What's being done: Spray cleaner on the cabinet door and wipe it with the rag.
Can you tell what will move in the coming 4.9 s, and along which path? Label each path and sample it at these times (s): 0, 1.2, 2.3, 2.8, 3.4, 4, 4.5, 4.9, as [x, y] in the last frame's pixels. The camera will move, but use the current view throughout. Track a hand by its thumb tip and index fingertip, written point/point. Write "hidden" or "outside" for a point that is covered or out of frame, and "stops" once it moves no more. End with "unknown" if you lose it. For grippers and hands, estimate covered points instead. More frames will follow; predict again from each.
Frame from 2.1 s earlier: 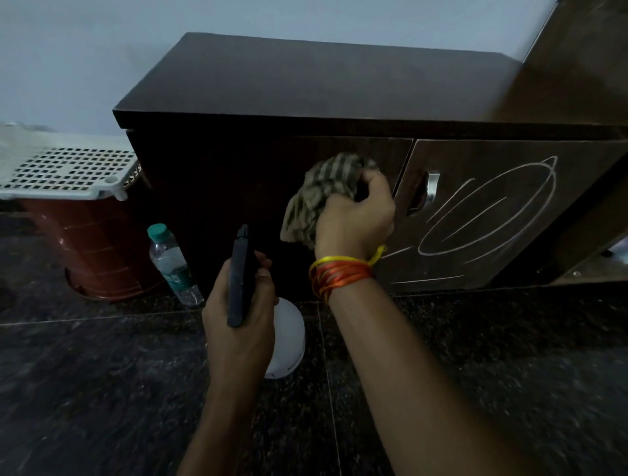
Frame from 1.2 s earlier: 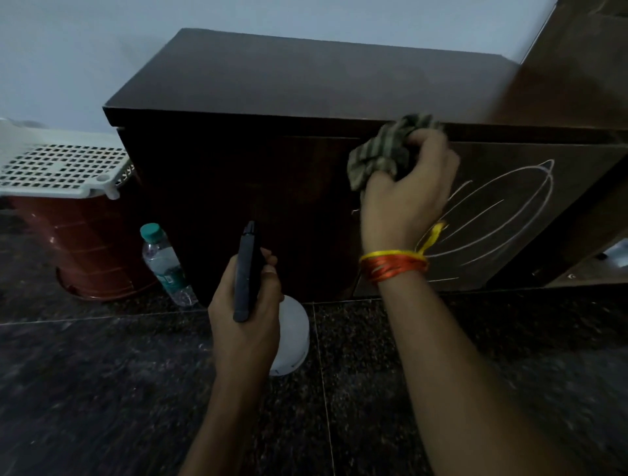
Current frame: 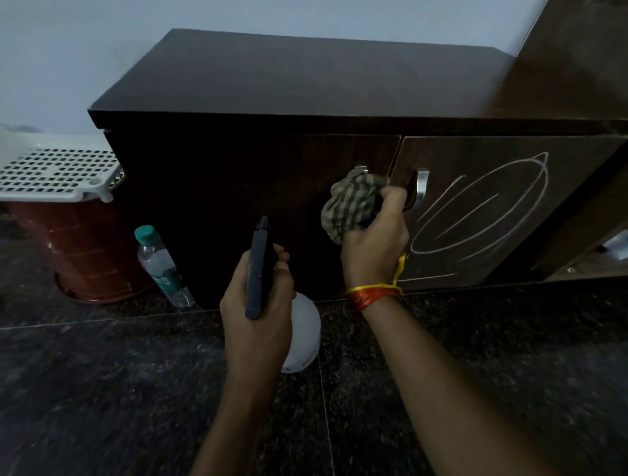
white spray bottle with black nozzle: [258, 282] [269, 289] [264, 292] [260, 293] [263, 285] [271, 285] [270, 289] [242, 289]
green checkered rag: [350, 203] [348, 223] [335, 269] [329, 283] [330, 296] [351, 236] [370, 156] [294, 156]
left hand: [280, 262]/[282, 251] [294, 270]/[298, 265] [283, 273]/[288, 268] [279, 275]/[278, 267] [282, 269]/[281, 258] [292, 268]/[298, 259] [293, 271]/[298, 259] [268, 268]/[275, 265]
right hand: [357, 205]/[371, 189] [363, 221]/[367, 207] [353, 282]/[351, 260] [346, 296]/[342, 279] [346, 306]/[346, 292] [369, 253]/[373, 219] [386, 177]/[394, 135] [320, 178]/[310, 128]

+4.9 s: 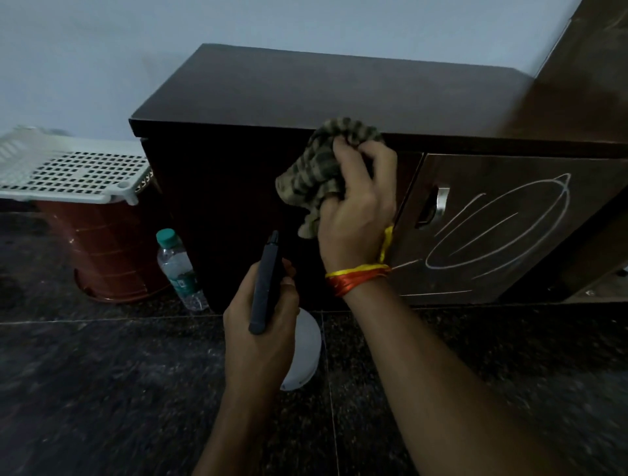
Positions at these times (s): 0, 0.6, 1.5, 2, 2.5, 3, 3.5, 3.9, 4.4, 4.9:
white spray bottle with black nozzle: [263, 296] [249, 283] [177, 293] [154, 299] [175, 290] [257, 288] [295, 287] [298, 288] [299, 295] [321, 290]
green checkered rag: [319, 169] [318, 165] [210, 162] [191, 164] [211, 165] [369, 171] [383, 210] [363, 259] [353, 297] [385, 227]
left hand: [289, 277]/[296, 275] [275, 261]/[284, 259] [202, 269]/[212, 271] [176, 275]/[193, 267] [198, 268]/[213, 260] [279, 268]/[283, 253] [319, 268]/[322, 255] [323, 271]/[325, 257] [325, 278]/[323, 263] [353, 267]/[352, 268]
right hand: [343, 191]/[336, 142] [344, 186]/[336, 141] [237, 163]/[227, 141] [219, 160]/[207, 140] [240, 161]/[226, 143] [399, 203]/[390, 147] [415, 231]/[398, 192] [386, 270]/[377, 251] [373, 308]/[363, 288] [411, 244]/[395, 206]

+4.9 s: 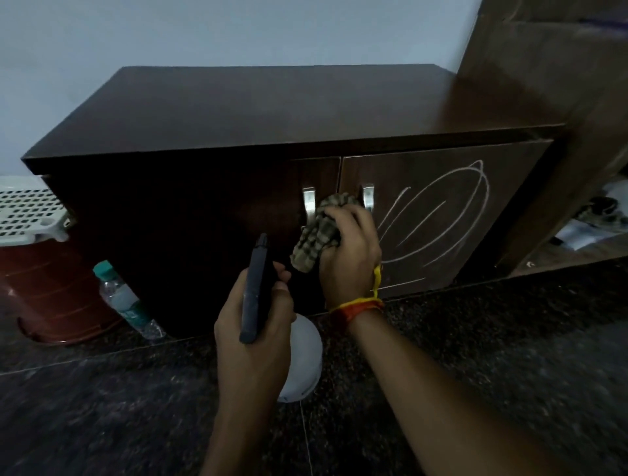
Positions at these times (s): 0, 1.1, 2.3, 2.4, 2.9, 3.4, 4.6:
white spray bottle with black nozzle: [253, 304] [342, 298] [410, 294] [411, 293] [444, 299] [473, 304] [409, 340]
green checkered rag: [318, 232] [409, 197] [431, 253] [436, 249] [462, 261] [481, 257] [420, 180]
left hand: [282, 276]/[285, 277] [354, 281]/[361, 289] [421, 284]/[432, 284] [420, 283]/[431, 283] [450, 287]/[464, 291] [490, 297]/[482, 305] [418, 318]/[424, 310]
right hand: [344, 245]/[326, 209] [433, 218]/[429, 174] [456, 268]/[448, 232] [461, 264]/[452, 227] [484, 274]/[479, 241] [512, 270]/[498, 237] [444, 201]/[434, 159]

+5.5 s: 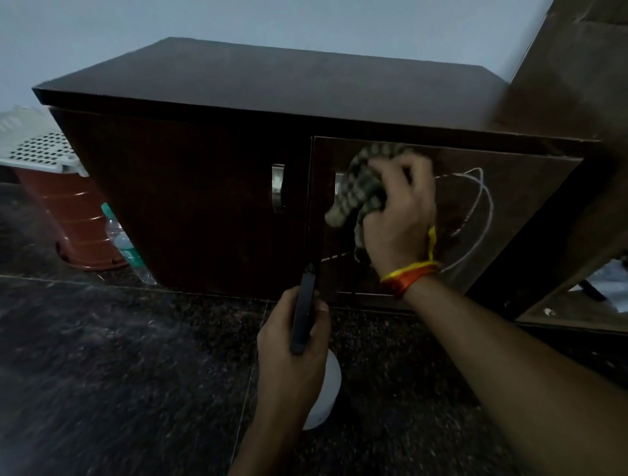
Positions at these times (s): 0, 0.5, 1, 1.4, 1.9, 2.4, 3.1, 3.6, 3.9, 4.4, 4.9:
white spray bottle with black nozzle: [301, 324] [304, 318] [300, 312] [310, 311] [292, 288] [269, 301] [256, 304] [248, 315] [248, 309] [230, 312] [248, 310]
green checkered rag: [359, 186] [328, 181] [302, 159] [358, 178] [341, 223] [323, 258] [314, 271] [318, 282] [310, 275] [303, 301] [325, 308]
left hand: [331, 307]/[338, 292] [334, 302]/[337, 282] [329, 295]/[334, 284] [340, 297]/[347, 275] [312, 270]/[315, 267] [292, 281]/[296, 276] [282, 288]/[284, 276] [281, 299]/[277, 287] [274, 293]/[273, 277] [251, 301]/[251, 291] [269, 294]/[268, 282]
right hand: [390, 205]/[374, 163] [351, 190]/[334, 162] [321, 161]/[306, 151] [383, 172]/[369, 153] [370, 234]/[358, 198] [348, 270]/[338, 253] [336, 277]/[328, 263] [337, 292]/[330, 278] [336, 286]/[329, 268] [323, 306]/[323, 295] [348, 314]/[348, 308]

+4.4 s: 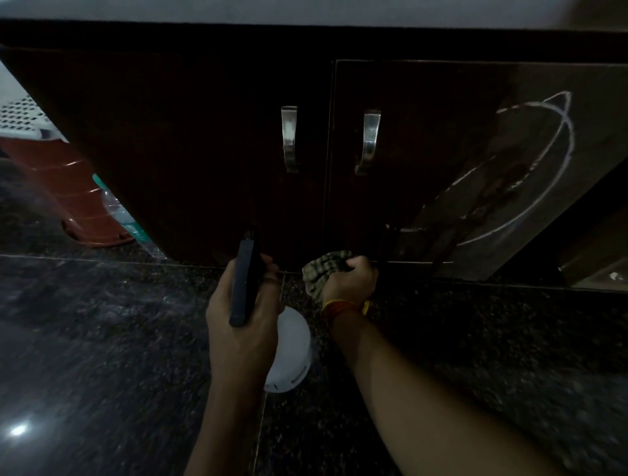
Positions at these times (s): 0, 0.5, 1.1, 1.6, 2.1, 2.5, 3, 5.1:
white spray bottle with black nozzle: [243, 292] [264, 289] [286, 285] [300, 284] [308, 286] [318, 283] [330, 282] hidden
green checkered rag: [324, 272] [348, 278] [360, 268] [369, 260] [373, 242] [387, 239] [424, 202] hidden
left hand: [267, 278]/[265, 267] [287, 270]/[285, 255] [310, 270]/[309, 257] [330, 266]/[330, 255] [333, 270]/[336, 256] [352, 267]/[354, 256] [361, 264]/[364, 255] unknown
right hand: [347, 277]/[346, 264] [374, 284]/[374, 278] [389, 267]/[389, 258] [399, 262]/[395, 250] [399, 241]/[398, 230] [411, 246]/[410, 230] [456, 219]/[454, 184] unknown

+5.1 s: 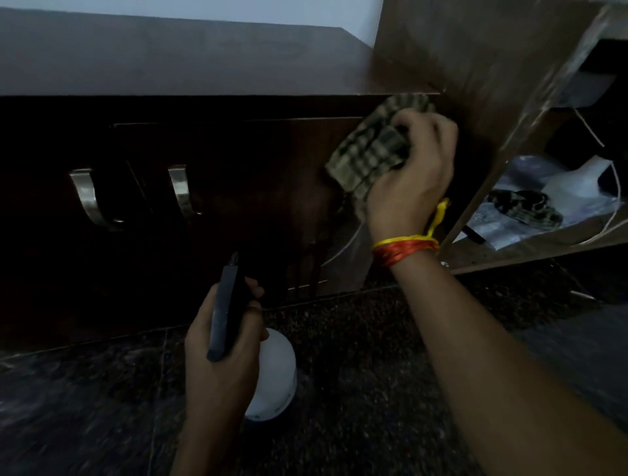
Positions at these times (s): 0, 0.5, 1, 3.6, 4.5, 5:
green checkered rag: hidden [363, 214] [350, 229] hidden [344, 265] [344, 267]

